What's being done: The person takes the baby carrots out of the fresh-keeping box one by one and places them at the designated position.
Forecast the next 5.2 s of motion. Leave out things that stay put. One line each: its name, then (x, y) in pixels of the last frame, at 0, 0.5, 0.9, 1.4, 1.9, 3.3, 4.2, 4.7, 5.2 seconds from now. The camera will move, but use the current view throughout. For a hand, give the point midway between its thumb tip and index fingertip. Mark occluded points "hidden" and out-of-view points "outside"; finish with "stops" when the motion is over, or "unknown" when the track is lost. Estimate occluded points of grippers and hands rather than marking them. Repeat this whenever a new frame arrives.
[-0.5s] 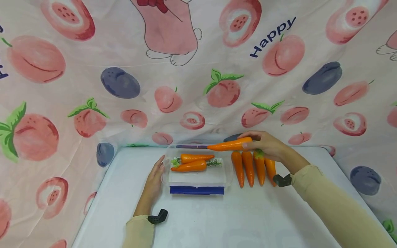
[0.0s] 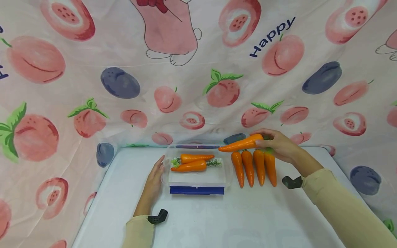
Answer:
orange toy carrot: (243, 144) (259, 148) (270, 149) (278, 150) (287, 154) (288, 164) (286, 165) (284, 167) (284, 167)
right hand: (253, 138) (264, 142) (273, 140) (282, 141) (289, 144) (282, 148) (283, 151) stops

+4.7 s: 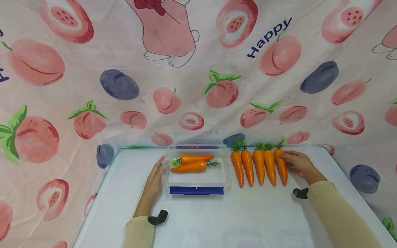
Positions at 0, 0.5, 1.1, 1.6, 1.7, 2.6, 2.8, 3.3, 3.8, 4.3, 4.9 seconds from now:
right hand: (281, 153) (281, 153) (281, 154) (282, 154) (283, 154) (278, 149) (276, 148) (260, 142) (242, 142) (227, 143) (210, 147)

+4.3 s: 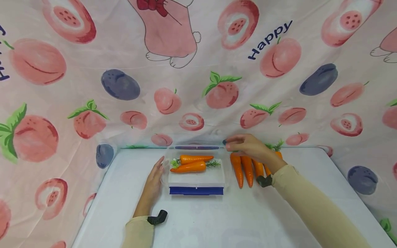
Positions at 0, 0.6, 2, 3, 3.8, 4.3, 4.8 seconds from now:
orange toy carrot: (191, 167) (191, 167) (191, 170) (191, 170) (191, 164) (195, 161) (200, 159)
right hand: (227, 144) (210, 147) (195, 167) (197, 169) (200, 163) (204, 161) (209, 158)

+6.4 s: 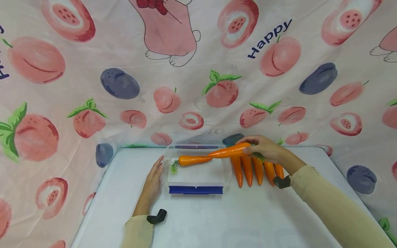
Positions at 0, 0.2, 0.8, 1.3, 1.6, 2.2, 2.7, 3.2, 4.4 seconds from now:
orange toy carrot: (231, 151) (236, 150) (253, 146) (263, 148) (270, 150) (281, 157) (291, 161) (292, 163) (288, 166)
right hand: (239, 148) (245, 147) (262, 141) (271, 141) (278, 141) (288, 142) (292, 146) (291, 149) (290, 152)

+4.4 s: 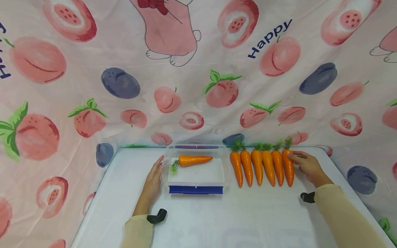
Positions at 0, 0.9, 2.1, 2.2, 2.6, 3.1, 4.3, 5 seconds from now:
right hand: (291, 152) (290, 155) (294, 152) (295, 151) (291, 145) (272, 139) (215, 143) (194, 150)

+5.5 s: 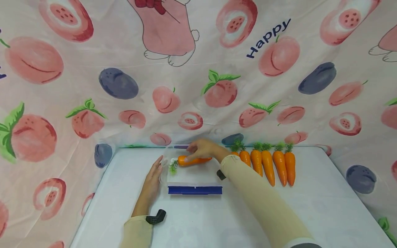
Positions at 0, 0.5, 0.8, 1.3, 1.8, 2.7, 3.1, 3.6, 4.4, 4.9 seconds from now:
orange toy carrot: (193, 161) (193, 162) (192, 164) (192, 168) (192, 168) (192, 163) (193, 160) (199, 156) (223, 151) (240, 149)
right hand: (187, 156) (184, 161) (184, 163) (188, 167) (188, 167) (188, 162) (189, 159) (196, 154) (219, 148) (236, 144)

